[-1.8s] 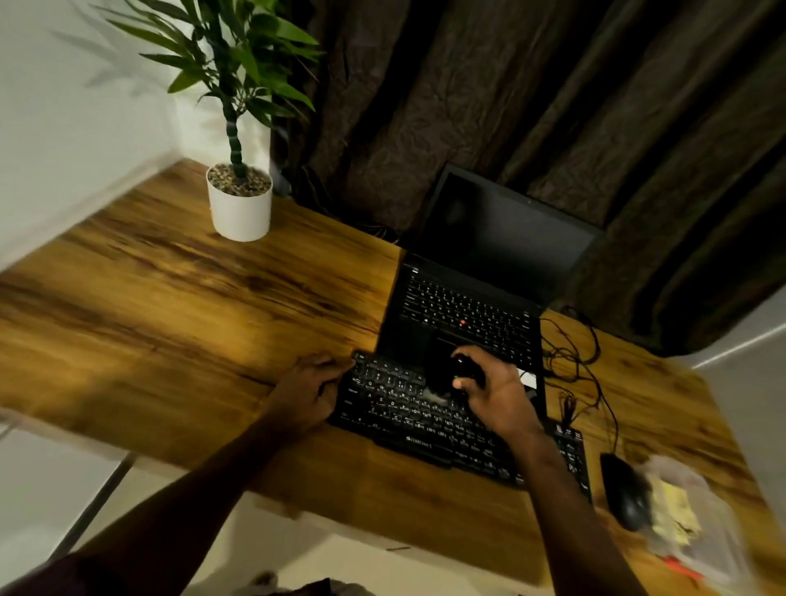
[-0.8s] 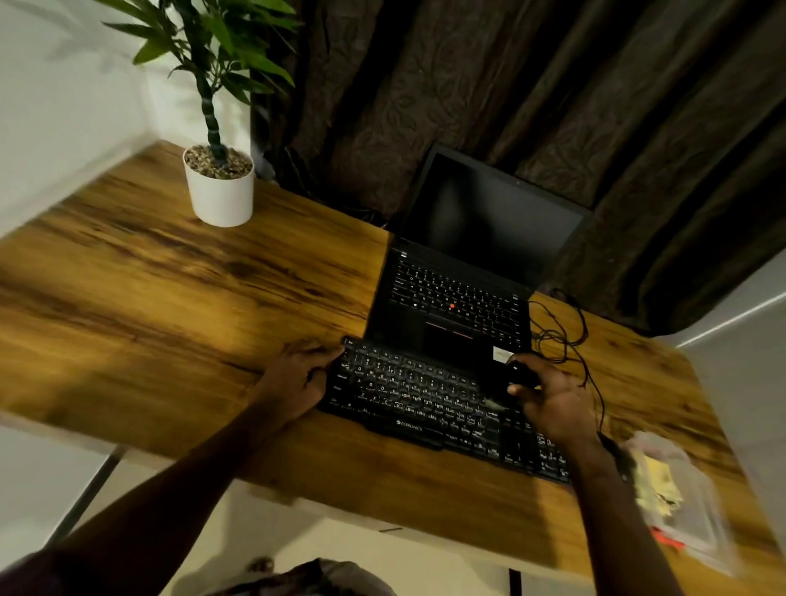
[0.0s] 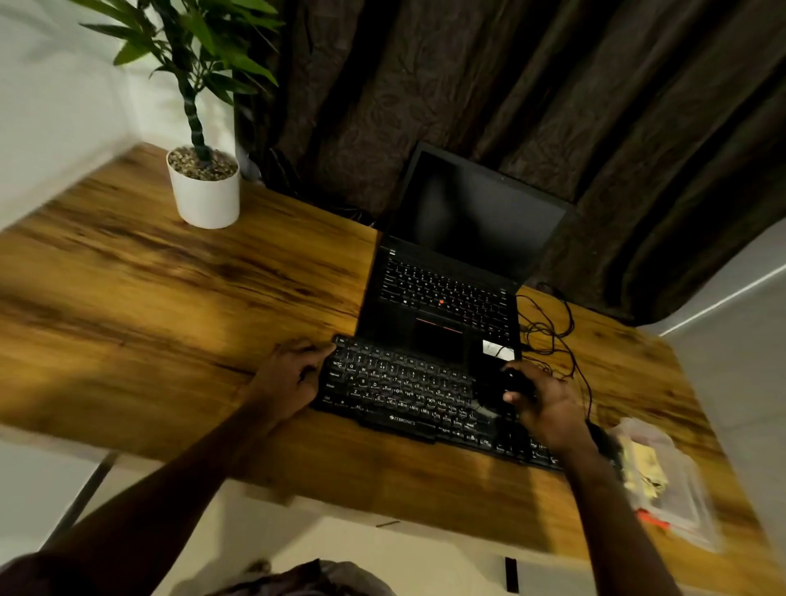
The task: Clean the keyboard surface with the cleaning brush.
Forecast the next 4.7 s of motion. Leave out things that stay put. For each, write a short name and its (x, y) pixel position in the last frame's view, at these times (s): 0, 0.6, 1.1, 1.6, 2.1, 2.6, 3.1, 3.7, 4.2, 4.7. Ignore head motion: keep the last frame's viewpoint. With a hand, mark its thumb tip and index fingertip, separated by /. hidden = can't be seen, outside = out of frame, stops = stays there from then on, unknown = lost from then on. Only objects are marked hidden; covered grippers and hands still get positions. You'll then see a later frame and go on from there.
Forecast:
small black cleaning brush: (500, 386) (494, 382) (491, 380) (483, 379) (460, 374) (435, 364) (416, 360) (402, 354) (383, 348) (372, 344)
right hand: (509, 400)/(502, 369) (505, 396)/(496, 367) (501, 392)/(491, 364) (489, 389)/(481, 360) (469, 385)/(461, 354) (441, 377)/(435, 345) (425, 368)/(419, 338) (409, 364)/(403, 331) (387, 356)/(382, 324) (377, 352)/(370, 320)

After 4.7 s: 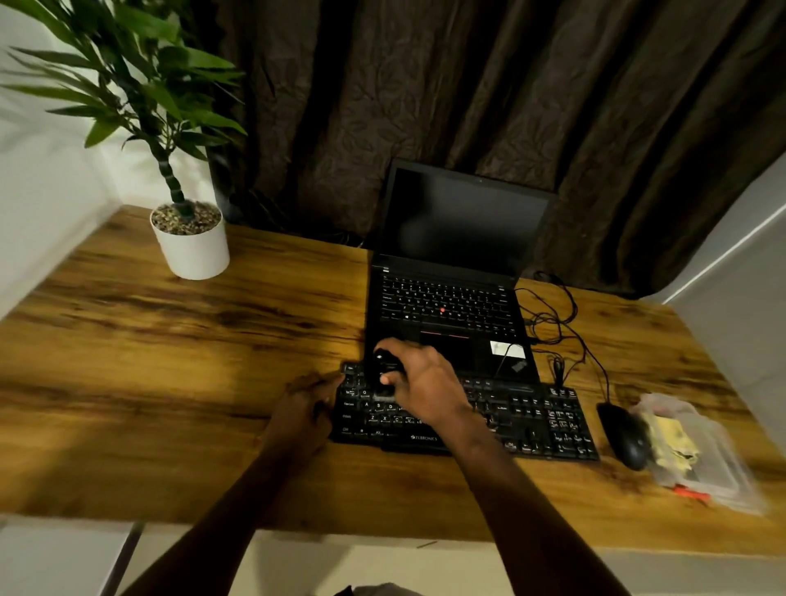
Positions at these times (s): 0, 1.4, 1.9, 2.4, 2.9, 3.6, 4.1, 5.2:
small black cleaning brush: (382, 369) (389, 369) (379, 368) (386, 374) (392, 380) (374, 384) (393, 383) (415, 385)
right hand: (388, 376)/(375, 345) (395, 378)/(386, 346) (384, 374)/(374, 343) (390, 381)/(381, 349) (395, 386)/(386, 355) (377, 391)/(365, 360) (397, 389)/(387, 359) (421, 390)/(411, 360)

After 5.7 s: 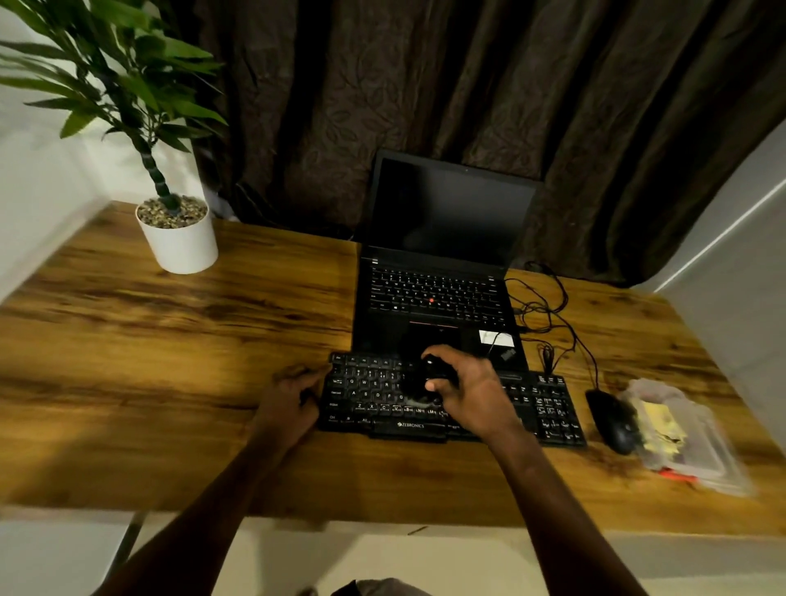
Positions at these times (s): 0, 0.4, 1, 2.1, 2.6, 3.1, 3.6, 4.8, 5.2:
small black cleaning brush: (424, 377) (455, 379) (473, 378) (497, 385) (517, 394) (513, 400) (501, 397) (450, 387) (453, 389)
left hand: (312, 401)/(327, 366) (323, 388)/(331, 368) (333, 386)/(329, 365) stops
right hand: (430, 385)/(421, 356) (462, 387)/(451, 357) (479, 384)/(470, 355) (509, 397)/(495, 366) (528, 407)/(517, 375) (519, 410)/(509, 375) (508, 409)/(494, 374) (457, 398)/(443, 363) (460, 399)/(446, 368)

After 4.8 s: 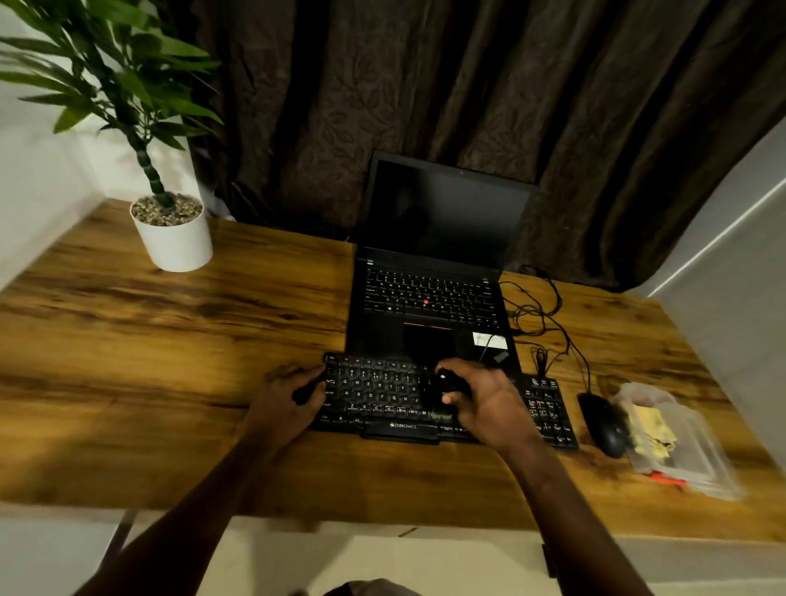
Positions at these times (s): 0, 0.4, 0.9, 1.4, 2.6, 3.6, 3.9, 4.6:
small black cleaning brush: (441, 388) (445, 389) (417, 391) (402, 388) (412, 385) (369, 385) (340, 386) (337, 395)
right hand: (448, 399)/(435, 364) (452, 400)/(438, 369) (427, 399)/(412, 368) (410, 394)/(398, 360) (418, 393)/(408, 360) (374, 391)/(363, 362) (346, 393)/(335, 365) (342, 402)/(331, 370)

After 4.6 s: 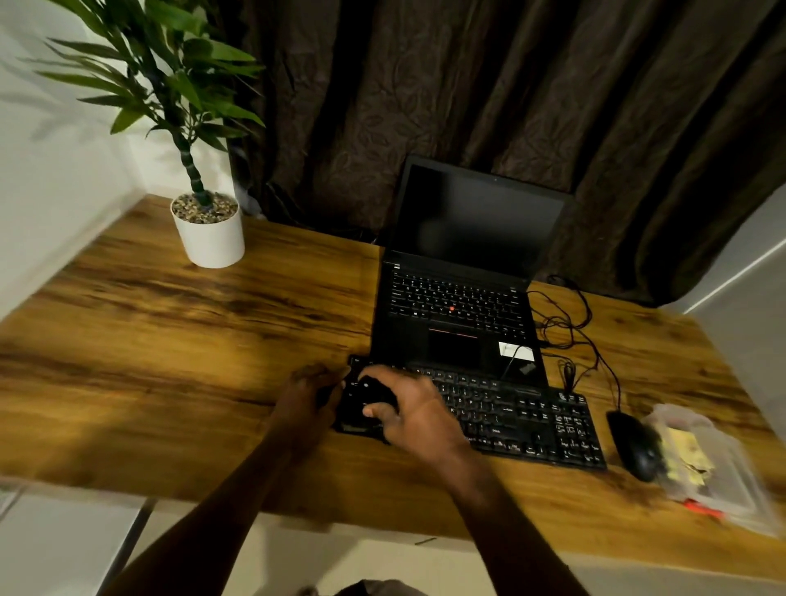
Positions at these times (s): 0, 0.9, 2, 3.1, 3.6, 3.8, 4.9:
small black cleaning brush: (364, 399) (414, 405) (476, 416) (515, 422) (536, 431) (531, 428) (564, 435)
right hand: (369, 407)/(359, 374) (420, 413)/(411, 381) (482, 427)/(473, 393) (516, 439)/(512, 400) (538, 443)/(535, 407) (537, 443)/(530, 406) (574, 455)/(566, 415)

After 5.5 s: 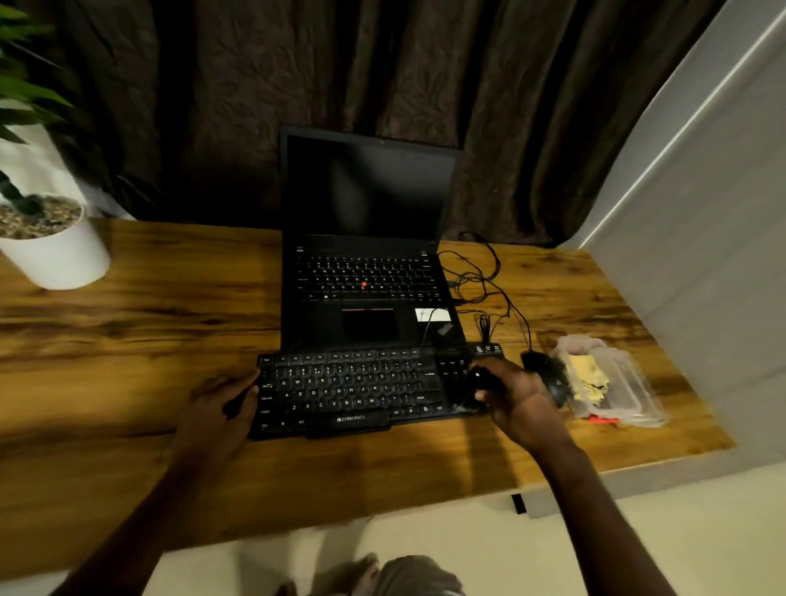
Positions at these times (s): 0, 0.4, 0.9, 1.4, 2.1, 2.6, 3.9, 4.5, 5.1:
small black cleaning brush: (472, 386) (449, 391) (450, 393) (460, 380) (488, 370) (479, 361) (452, 342) (465, 335) (488, 327)
right hand: (478, 399)/(470, 361) (462, 401)/(442, 366) (456, 399)/(441, 372) (468, 386)/(453, 355) (494, 378)/(479, 349) (485, 370)/(472, 343) (456, 354)/(446, 325) (472, 343)/(461, 317) (496, 337)/(484, 311)

